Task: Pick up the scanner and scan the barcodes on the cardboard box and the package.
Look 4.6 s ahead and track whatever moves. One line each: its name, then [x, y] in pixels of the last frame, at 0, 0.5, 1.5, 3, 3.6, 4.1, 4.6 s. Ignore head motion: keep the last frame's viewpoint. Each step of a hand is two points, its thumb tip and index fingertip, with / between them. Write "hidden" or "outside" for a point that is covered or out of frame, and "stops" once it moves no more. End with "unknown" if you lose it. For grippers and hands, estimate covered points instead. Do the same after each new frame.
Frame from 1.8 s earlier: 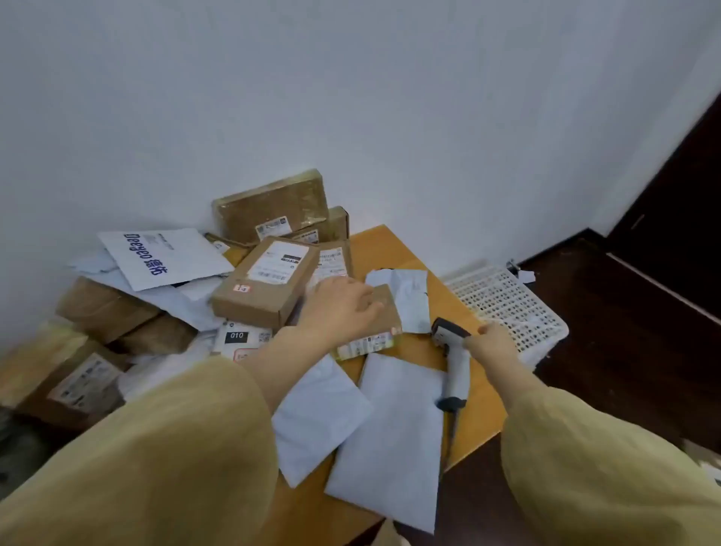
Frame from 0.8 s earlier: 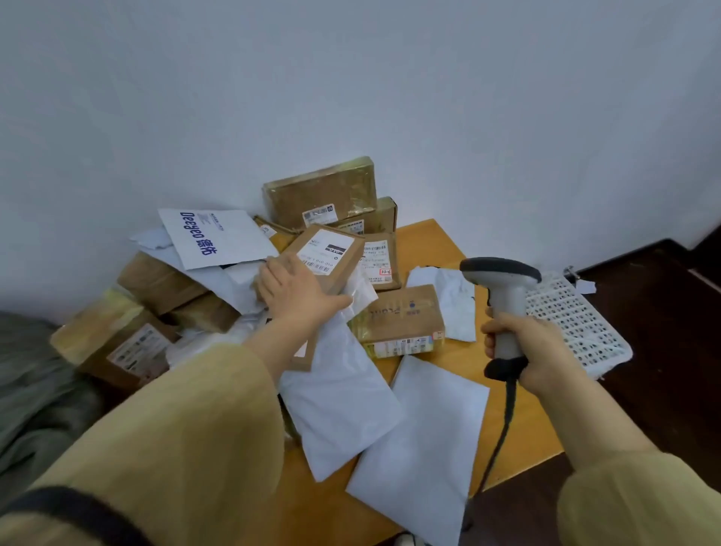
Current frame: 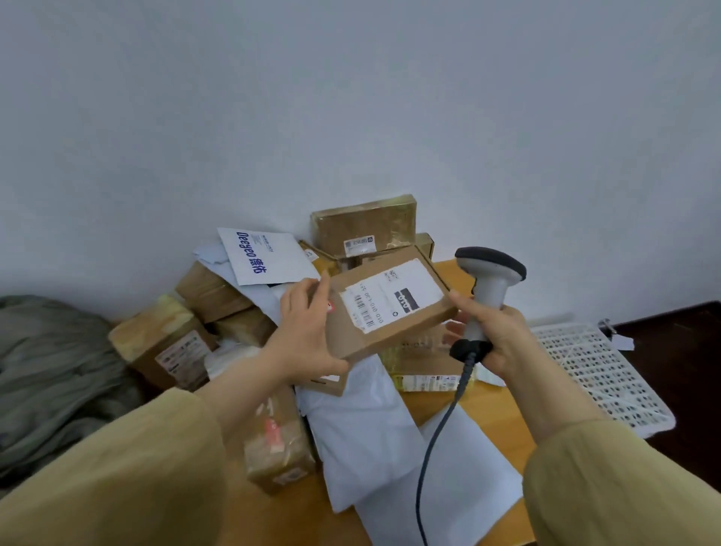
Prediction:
grey handheld barcode scanner: [487, 290] [517, 313] [536, 397] outside [640, 502] [649, 511] [575, 444]
flat brown box with white label and red sticker: [383, 302] [400, 296] [420, 340] outside [675, 485] [697, 534] [697, 534]
large flat grey mailer bag: [445, 484] [445, 484] [445, 484] [445, 484] [445, 465] [491, 437] [448, 416]
left hand: [354, 364]/[325, 269] [371, 320]/[372, 318] [397, 331]/[389, 311] [554, 422]/[539, 411] [516, 528]/[469, 441] [497, 450]/[485, 442] [421, 381]/[423, 372]
right hand: [447, 296]/[459, 303] [461, 312]/[481, 323] [483, 415]/[494, 411] outside/[716, 529] [611, 502]/[615, 488] [609, 510]/[626, 500] [532, 449]/[534, 430]

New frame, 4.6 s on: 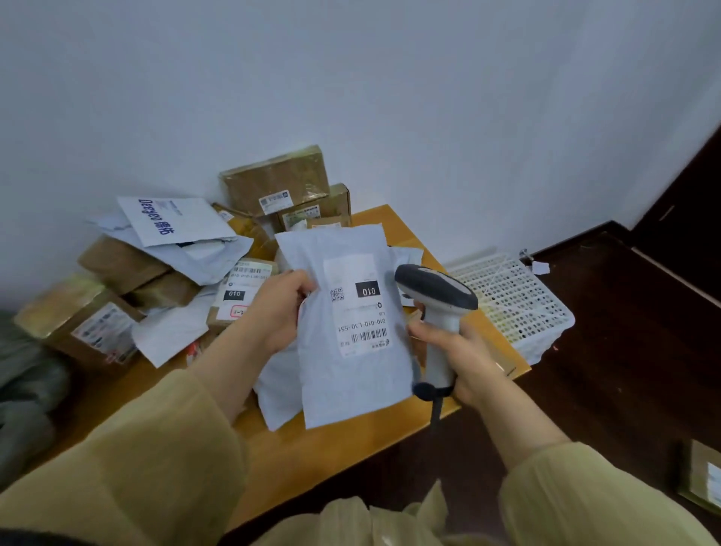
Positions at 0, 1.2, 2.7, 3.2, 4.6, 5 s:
grey handheld barcode scanner: [440, 319] [456, 311] [512, 372] [486, 351] [403, 285] [421, 293]
large flat grey mailer bag: [349, 323] [361, 264] [443, 346] [437, 369] stops
cardboard box wrapped in yellow tape: [349, 293] [349, 293] [349, 293] [355, 289] [310, 257] [314, 261]
left hand: [315, 293]/[315, 286] [312, 296]/[316, 292] [408, 330]/[401, 321] [367, 307]/[352, 253] [321, 291]/[295, 257] [324, 292]/[296, 257]
right hand: [407, 328]/[413, 317] [423, 315]/[421, 307] [481, 372]/[487, 364] [456, 355]/[460, 351] [366, 285]/[372, 296] [378, 314]/[391, 311]

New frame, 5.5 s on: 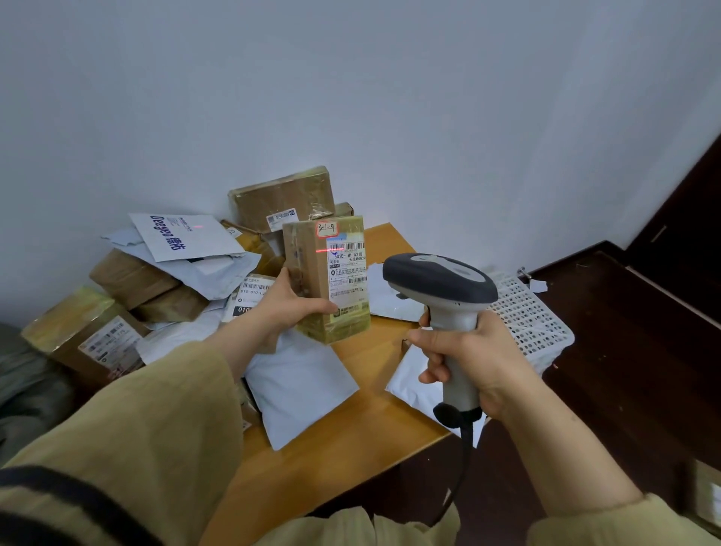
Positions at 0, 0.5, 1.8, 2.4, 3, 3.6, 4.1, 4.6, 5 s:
grey handheld barcode scanner: [451, 314] [463, 314] [496, 368] [508, 359] [466, 298] [438, 307] [426, 322] [433, 335] [437, 334]
cardboard box wrapped in yellow tape: [329, 278] [344, 285] hidden [371, 353] stops
small crumpled grey mailer bag: [389, 297] [389, 297] [397, 278] [415, 250] [391, 268] [352, 290] [323, 282] [327, 281] [330, 281]
left hand: [338, 308]/[308, 271] [356, 312]/[323, 277] [421, 293]/[408, 285] [413, 254]/[409, 259] [364, 287]/[382, 269] [315, 350]/[326, 298] [305, 288]/[302, 273] [305, 280]/[306, 272] [309, 277]/[311, 270]
right hand: [407, 337]/[421, 331] [420, 336]/[434, 334] [476, 384]/[483, 366] [486, 373]/[490, 355] [427, 303]/[437, 293] [394, 322]/[412, 308] [387, 325]/[395, 341] [390, 352]/[407, 356] [394, 351]/[408, 351]

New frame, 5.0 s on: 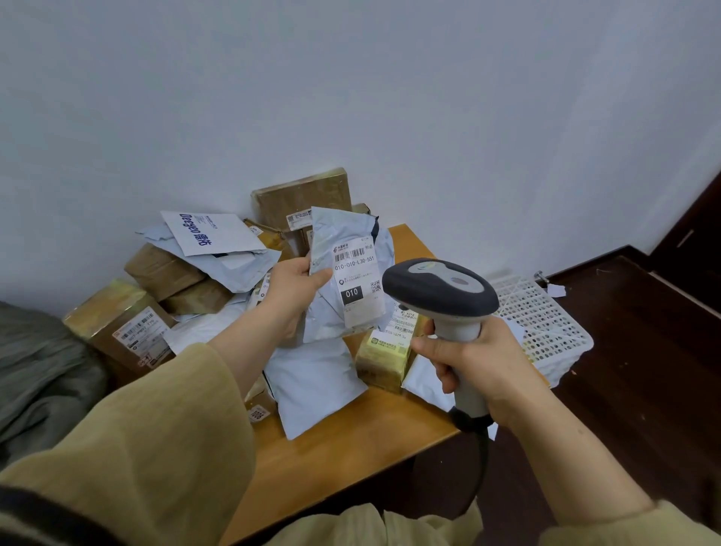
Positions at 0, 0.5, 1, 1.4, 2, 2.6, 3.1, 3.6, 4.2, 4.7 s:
grey handheld barcode scanner: [453, 322] [510, 368] [510, 366] [417, 317] [384, 301] [408, 297] [427, 311] [440, 317] [451, 325] [510, 339]
small crumpled grey mailer bag: [349, 274] [431, 335] [457, 336] stops
small brown box with 010 label: [266, 293] [266, 293] [266, 293] [274, 302] [321, 292] [330, 284] [336, 279] [342, 283] [348, 285] [388, 308]
left hand: [329, 270]/[330, 264] [399, 343]/[401, 331] [414, 331]/[421, 311] [318, 314]/[263, 284] [357, 319]/[291, 293] [315, 312]/[300, 287] [326, 302]/[310, 277] [334, 303]/[318, 279] [341, 306]/[325, 283] [374, 320]/[369, 314]
right hand: [411, 338]/[424, 338] [474, 368]/[482, 356] [478, 373]/[485, 362] [388, 327]/[390, 317] [354, 304]/[361, 300] [375, 297]/[382, 310] [387, 326]/[403, 330] [398, 334]/[416, 340] [408, 340]/[424, 346] [473, 334]/[479, 332]

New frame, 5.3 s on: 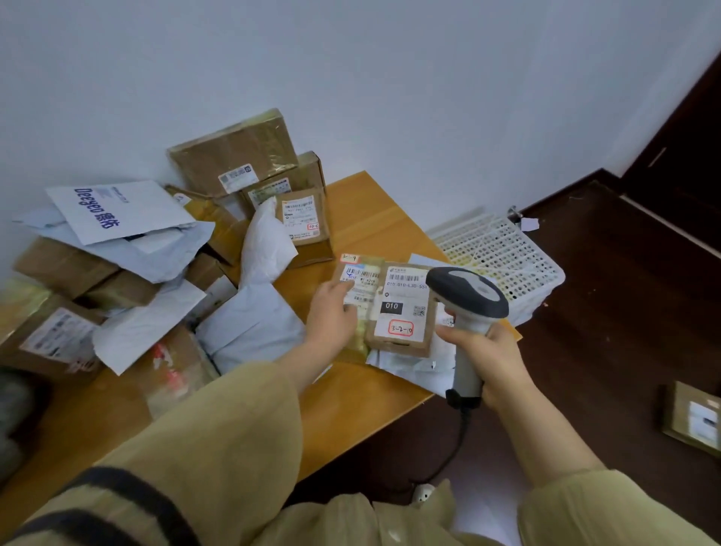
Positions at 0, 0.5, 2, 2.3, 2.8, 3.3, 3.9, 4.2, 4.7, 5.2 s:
grey handheld barcode scanner: [471, 323] [374, 320] [343, 273] [355, 288] [334, 315] [340, 318] [407, 297] [452, 317] [374, 311] [285, 329]
medium padded grey mailer bag: [252, 329] [262, 351] [208, 366] [218, 285] [217, 285] [219, 289] [274, 304] [353, 299] [363, 299] [363, 299]
small box with yellowish label and red tape: [175, 374] [175, 374] [175, 374] [175, 374] [175, 374] [175, 374] [175, 374] [175, 374] [175, 374] [142, 388]
left hand: [349, 301]/[349, 276] [286, 332]/[306, 309] [228, 302]/[226, 295] [207, 298]/[204, 294] [219, 293]/[215, 298] [224, 292]/[219, 297] [256, 294]/[258, 289] [330, 284]/[315, 268] [270, 349]/[252, 326] [216, 390]/[128, 389]
right hand: [437, 326]/[444, 311] [339, 333]/[345, 319] [303, 297]/[310, 259] [310, 301]/[319, 301] [287, 341]/[307, 348] [299, 345]/[316, 352] [364, 305]/[376, 304] [415, 323]/[425, 318] [339, 322]/[349, 318] [253, 351]/[266, 344]

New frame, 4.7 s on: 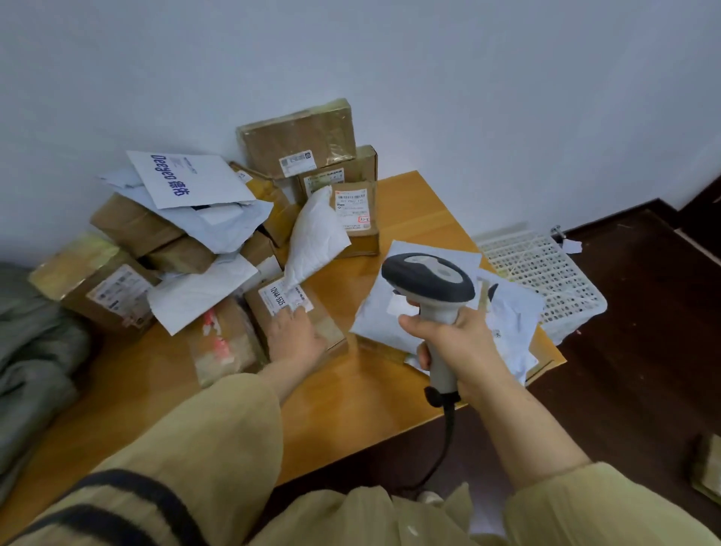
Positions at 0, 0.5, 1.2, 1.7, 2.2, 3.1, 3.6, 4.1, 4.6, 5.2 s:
grey handheld barcode scanner: [436, 311] [343, 315] [326, 304] [339, 304] [371, 325] [383, 325] [436, 324] [427, 366] [382, 389] [352, 381]
small box with yellowish label and red tape: [223, 343] [201, 351] [211, 366] [235, 323] [257, 291] [278, 291] [327, 368] [360, 394] [341, 404] [341, 404]
slim brown box with barcode label: [295, 317] [295, 317] [295, 317] [295, 317] [295, 317] [295, 317] [295, 317] [295, 317] [299, 318] [245, 362]
left hand: [315, 333]/[299, 307] [260, 363]/[181, 348] [233, 375]/[242, 347] [254, 340]/[235, 313] [277, 309]/[242, 285] [289, 311]/[256, 290] [307, 394]/[306, 371] [340, 401]/[340, 379] [310, 374]/[322, 324] [259, 382]/[243, 352]
right hand: [401, 317]/[408, 314] [311, 331]/[321, 327] [289, 321]/[299, 309] [299, 317]/[309, 324] [326, 347]/[341, 350] [340, 348]/[357, 353] [398, 338]/[405, 326] [397, 386]/[403, 372] [356, 409]/[362, 395] [321, 396]/[335, 373]

